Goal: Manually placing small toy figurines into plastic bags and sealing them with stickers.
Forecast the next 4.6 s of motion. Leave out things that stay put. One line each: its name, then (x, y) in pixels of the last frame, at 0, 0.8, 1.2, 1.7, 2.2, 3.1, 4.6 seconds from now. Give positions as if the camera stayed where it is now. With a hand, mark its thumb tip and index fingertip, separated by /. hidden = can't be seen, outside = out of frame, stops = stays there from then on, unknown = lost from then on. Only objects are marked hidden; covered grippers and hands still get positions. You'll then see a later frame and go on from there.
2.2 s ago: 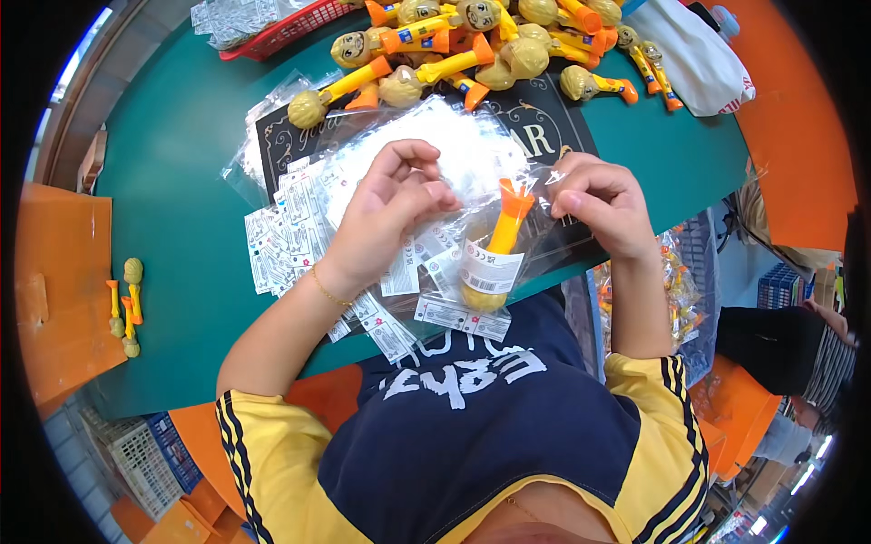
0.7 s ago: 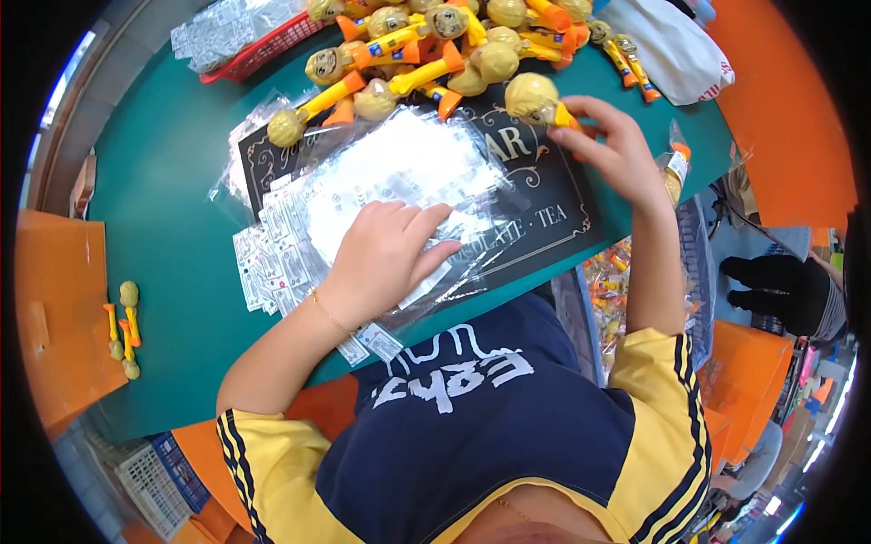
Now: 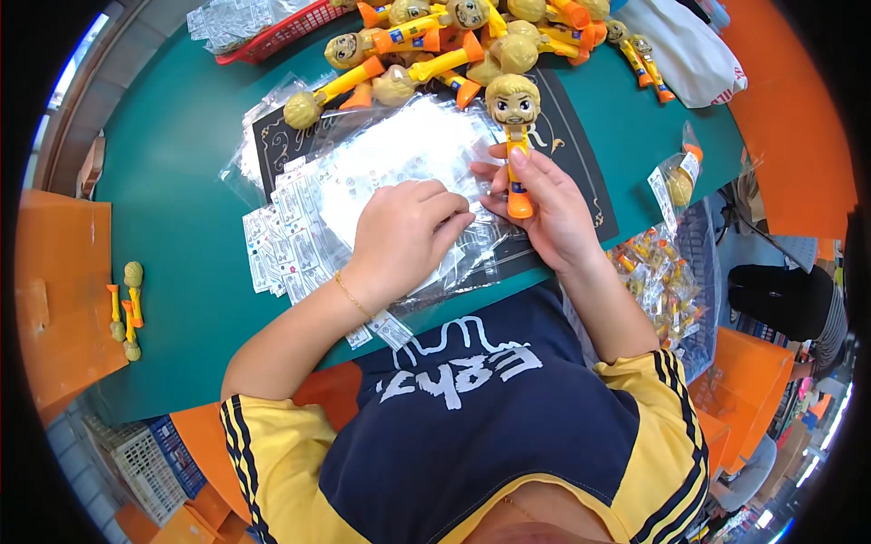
yellow toy figurine: (516, 141) (497, 210) (485, 208) (437, 213) (417, 232) (422, 271) (414, 270)
clear plastic bag with label: (429, 265) (434, 267) (417, 277) (411, 266) (407, 273) (421, 282) (416, 281)
left hand: (466, 223)/(454, 219) (477, 238)/(476, 218) (449, 195)/(448, 194) (428, 159)/(434, 159) (416, 150)/(423, 150) (423, 161)/(428, 165) (428, 173)/(439, 160)
right hand: (520, 151)/(491, 151) (533, 213)/(502, 193) (526, 197)/(490, 186) (496, 177)/(483, 124) (474, 216)/(468, 172) (486, 177)/(474, 160) (450, 158)/(446, 143)

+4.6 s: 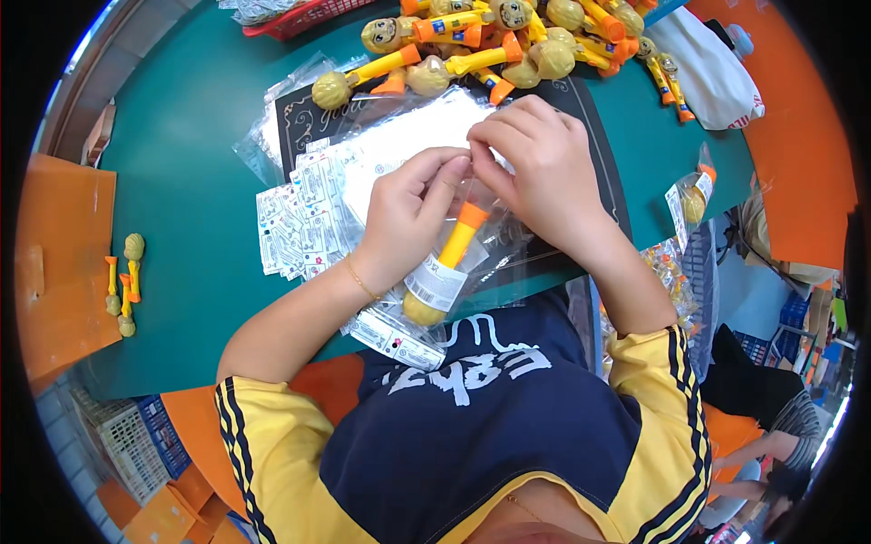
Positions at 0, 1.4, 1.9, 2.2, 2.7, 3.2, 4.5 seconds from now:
yellow toy figurine: (446, 264) (457, 239) (471, 243) (470, 242) (476, 248) (470, 246) (460, 248)
clear plastic bag with label: (438, 275) (456, 256) (468, 261) (466, 262) (471, 267) (464, 264) (452, 264)
left hand: (461, 168)/(471, 156) (410, 140)/(427, 140) (452, 158)/(458, 152) (442, 163)/(449, 155) (453, 168)/(464, 158) (443, 165)/(453, 161) (449, 172)/(456, 123)
right hand: (483, 155)/(481, 140) (486, 195)/(483, 187) (520, 190)/(519, 187) (501, 177)/(501, 167) (531, 185)/(511, 158) (542, 196)/(533, 196) unknown

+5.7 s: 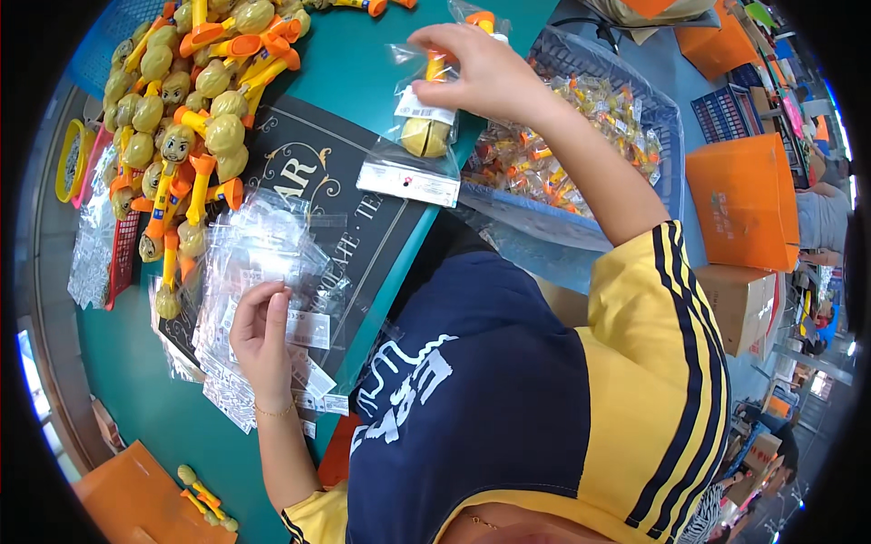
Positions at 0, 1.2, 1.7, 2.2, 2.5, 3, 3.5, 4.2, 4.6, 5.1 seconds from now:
yellow toy figurine: hidden hidden hidden hidden hidden hidden hidden (312, 229) (311, 234) (338, 243)
blue basket of bagged toys: (578, 143) (567, 141) (568, 154) (562, 155) (568, 169) (533, 186) stops
left hand: (279, 297)/(278, 286) (280, 297)/(281, 288) (284, 297)/(286, 288) (289, 298)/(291, 287) (304, 306)/(298, 293) (312, 298)/(296, 286) (313, 319)/(290, 291) (322, 300)/(304, 292) (313, 288)/(302, 291) (305, 302)/(296, 300)
right hand: (421, 88)/(422, 39) (544, 219)/(542, 211) (503, 226)/(504, 221) (503, 229)/(505, 222) (516, 258)/(516, 239) (285, 150)/(279, 138) (235, 121)/(185, 138) (305, 215)/(297, 231) (305, 228)/(296, 238) (350, 255)/(328, 230)

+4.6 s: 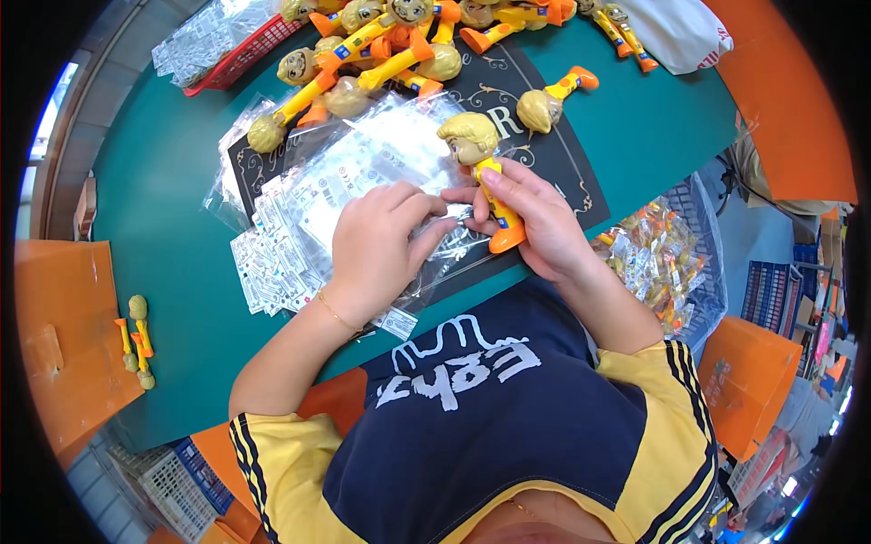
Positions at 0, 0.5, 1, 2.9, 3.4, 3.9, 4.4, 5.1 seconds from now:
yellow toy figurine: (489, 180) (519, 207) (475, 228) (388, 282) (400, 286) (400, 290) (405, 289) (415, 293)
clear plastic bag with label: (415, 252) (416, 256) (404, 268) (377, 297) (390, 301) (391, 301) (396, 297) (408, 299)
left hand: (449, 224)/(436, 219) (442, 231)/(436, 223) (454, 225)/(446, 201) (400, 176)/(393, 175) (407, 182)/(401, 181) (416, 187)/(414, 178) (418, 190)/(429, 182) (427, 199)/(439, 191)
right hand: (494, 171)/(466, 171) (526, 224)/(515, 190) (498, 245)/(475, 212) (449, 249)/(440, 233) (457, 249)/(459, 242) (462, 248)/(469, 235) (442, 192)/(439, 177) (455, 188)/(454, 167)

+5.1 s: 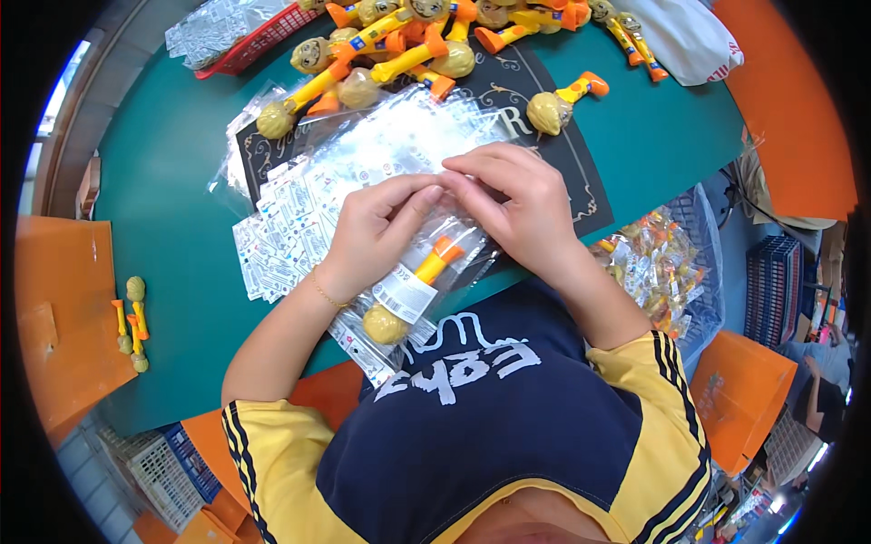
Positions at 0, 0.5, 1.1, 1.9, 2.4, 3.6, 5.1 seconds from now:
yellow toy figurine: (415, 287) (404, 286) (408, 261) (415, 260) (407, 268) (418, 259) (425, 255)
clear plastic bag with label: (408, 292) (397, 291) (400, 274) (408, 277) (400, 284) (413, 276) (419, 269)
left hand: (431, 195)/(443, 187) (426, 192)/(437, 178) (391, 165)/(408, 155) (372, 164)/(386, 150) (368, 175)/(384, 156) (393, 175)/(393, 148) (394, 178)/(379, 196)
right hand: (460, 184)/(460, 164) (462, 181)/(460, 165) (631, 154)/(633, 150) (567, 265)/(572, 258) (460, 213)/(454, 193) (459, 192)/(456, 185) (504, 200)/(515, 212)

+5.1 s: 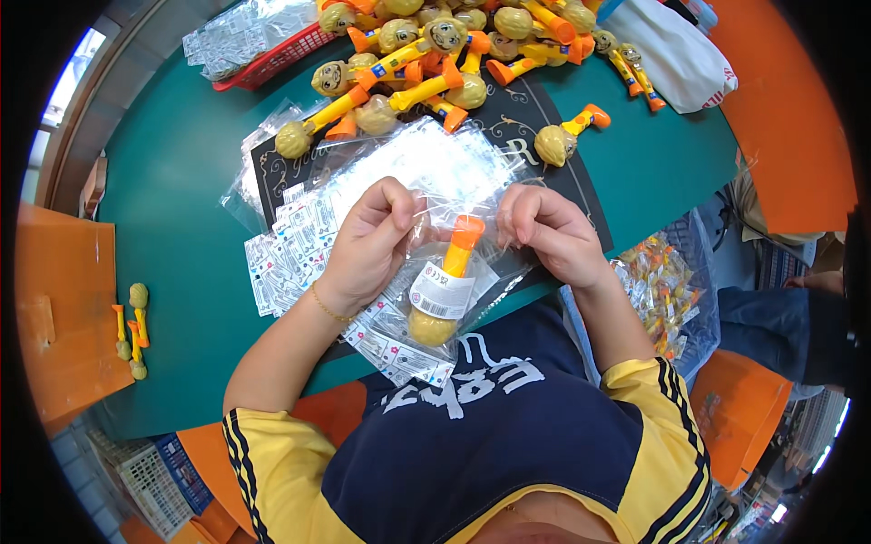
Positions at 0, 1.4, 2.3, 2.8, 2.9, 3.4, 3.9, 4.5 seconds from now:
yellow toy figurine: (449, 277) (440, 272) (438, 288) (538, 263) (624, 249) (678, 198) stops
clear plastic bag with label: (442, 291) (432, 287) (430, 302) (525, 271) (610, 260) (674, 204) stops
yellow toy figurine: (570, 132) (570, 132) (570, 132) (570, 132) (570, 132) (570, 132) (578, 126) (518, 184)
left hand: (415, 204)/(400, 220) (416, 195)/(405, 166) (434, 217)/(428, 233) (466, 253)/(450, 241) (473, 273)/(466, 242) (445, 259)/(465, 232) (468, 273)/(462, 247) (463, 268)/(457, 254)
right hand: (516, 229)/(526, 240) (488, 231)/(491, 249) (492, 249)/(496, 262) (573, 251)/(566, 206) (651, 217)/(644, 191) (602, 173)/(603, 132) (590, 153)/(580, 144) (520, 214)/(506, 205)

